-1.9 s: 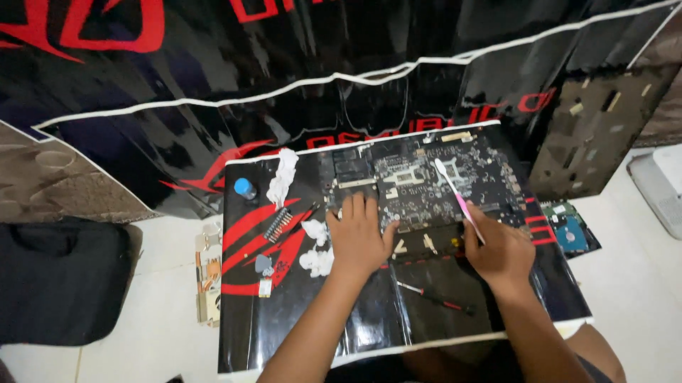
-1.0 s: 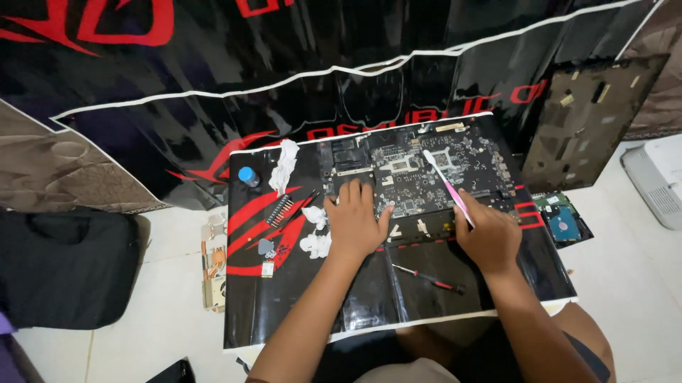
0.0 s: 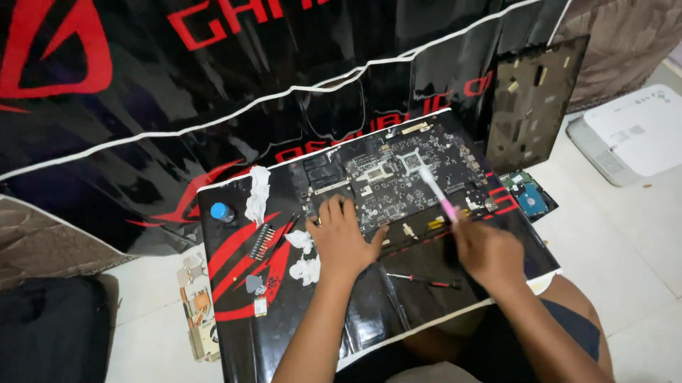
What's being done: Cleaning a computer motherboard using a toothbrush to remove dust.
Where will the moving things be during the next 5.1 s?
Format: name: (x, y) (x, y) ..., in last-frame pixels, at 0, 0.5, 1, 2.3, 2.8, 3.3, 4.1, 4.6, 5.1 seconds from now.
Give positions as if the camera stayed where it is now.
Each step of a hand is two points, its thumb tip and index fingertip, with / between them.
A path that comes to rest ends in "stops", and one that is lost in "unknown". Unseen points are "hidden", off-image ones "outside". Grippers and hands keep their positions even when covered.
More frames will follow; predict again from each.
pink and white toothbrush: (445, 204) (427, 224) (403, 239) (437, 217) (413, 209) (428, 198) (425, 171) (476, 175) (500, 193)
left hand: (384, 229)/(352, 203) (384, 233)/(351, 210) (388, 226)/(349, 211) (374, 196)/(360, 224) (368, 190)/(356, 220) (393, 204)/(367, 188) (395, 208)/(357, 180) (403, 211)/(356, 179) (404, 209)/(358, 178)
right hand: (455, 229)/(455, 219) (443, 248)/(440, 233) (427, 262)/(417, 244) (454, 243)/(449, 220) (431, 236)/(429, 216) (438, 225)/(434, 196) (441, 192)/(439, 168) (482, 201)/(485, 183) (516, 221)/(512, 210)

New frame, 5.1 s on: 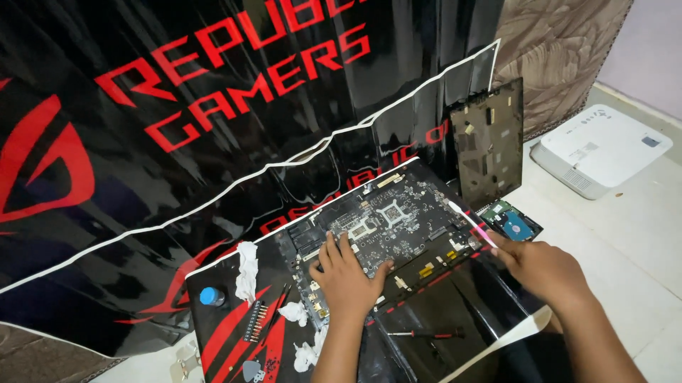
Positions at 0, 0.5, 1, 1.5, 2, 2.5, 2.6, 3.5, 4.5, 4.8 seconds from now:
pink and white toothbrush: (477, 229) (454, 207) (477, 231) (451, 229) (445, 240) (424, 254) (424, 251) (419, 251) (423, 250) (399, 249)
right hand: (498, 253)/(493, 242) (468, 227)/(463, 213) (498, 258)/(498, 256) (467, 254)/(465, 234) (461, 272)/(460, 250) (442, 282)/(436, 255) (442, 279)/(434, 254) (441, 276)/(430, 252) (442, 276)/(435, 251) (424, 273)/(410, 248)

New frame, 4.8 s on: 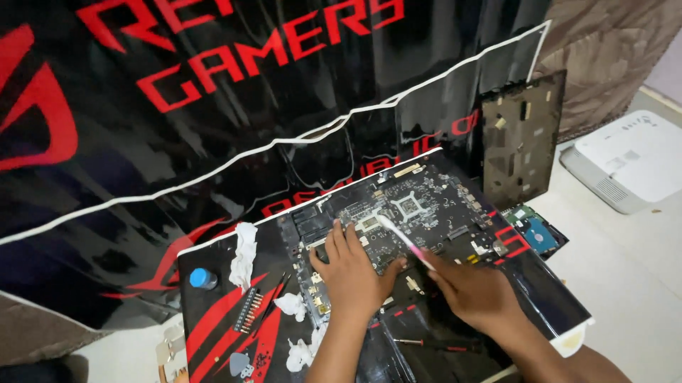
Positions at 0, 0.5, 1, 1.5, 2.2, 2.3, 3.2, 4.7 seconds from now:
pink and white toothbrush: (412, 248) (393, 247) (410, 237) (400, 241) (406, 219) (403, 226) (409, 218) (406, 225)
right hand: (438, 276)/(424, 248) (422, 266)/(405, 242) (429, 254)/(419, 233) (421, 257)/(415, 241) (432, 232)/(412, 212) (425, 234)/(410, 218) (427, 226)/(419, 219) (426, 227)/(419, 220)

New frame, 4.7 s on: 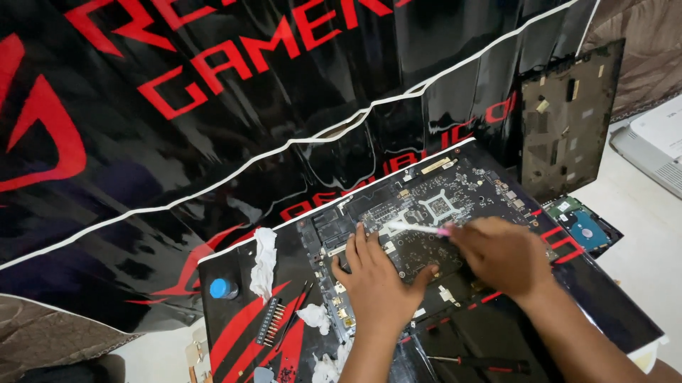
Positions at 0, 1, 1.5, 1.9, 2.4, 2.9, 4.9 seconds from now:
pink and white toothbrush: (439, 231) (487, 219) (485, 214) (432, 228) (426, 224) (424, 227) (433, 236)
right hand: (463, 234)/(455, 226) (511, 224)/(507, 215) (500, 216)/(506, 211) (472, 241)/(445, 217) (456, 239)/(444, 224) (455, 242)/(444, 226) unknown

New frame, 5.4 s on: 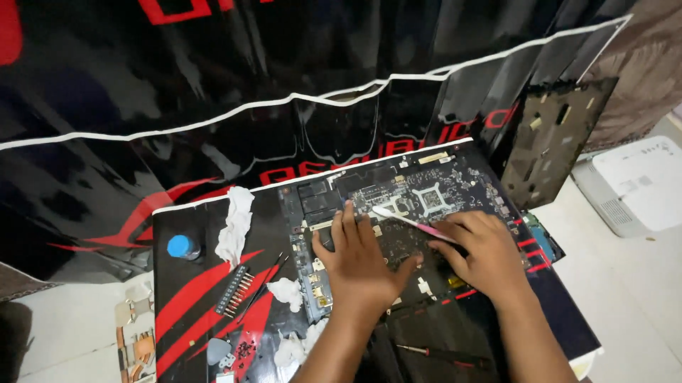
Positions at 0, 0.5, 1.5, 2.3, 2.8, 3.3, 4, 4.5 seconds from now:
pink and white toothbrush: (421, 227) (417, 226) (344, 258) (417, 205) (410, 209) (413, 211) (433, 203) (423, 203)
left hand: (421, 256)/(365, 221) (420, 256)/(369, 218) (277, 267)/(269, 258) (414, 254)/(364, 220) stops
right hand: (434, 246)/(437, 229) (438, 240)/(436, 229) (364, 265)/(362, 258) (434, 221)/(431, 208) (428, 219)/(426, 209) (431, 221)/(430, 212) (450, 216)/(453, 209) (444, 216)/(444, 207)

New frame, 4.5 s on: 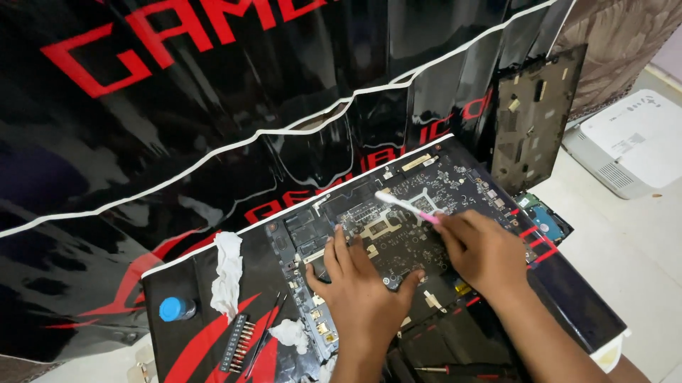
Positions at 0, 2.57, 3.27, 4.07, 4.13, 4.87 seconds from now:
pink and white toothbrush: (424, 215) (415, 250) (401, 247) (532, 237) stops
left hand: (422, 271)/(363, 243) (418, 270)/(366, 224) (416, 275)/(361, 226) (421, 275)/(354, 236) stops

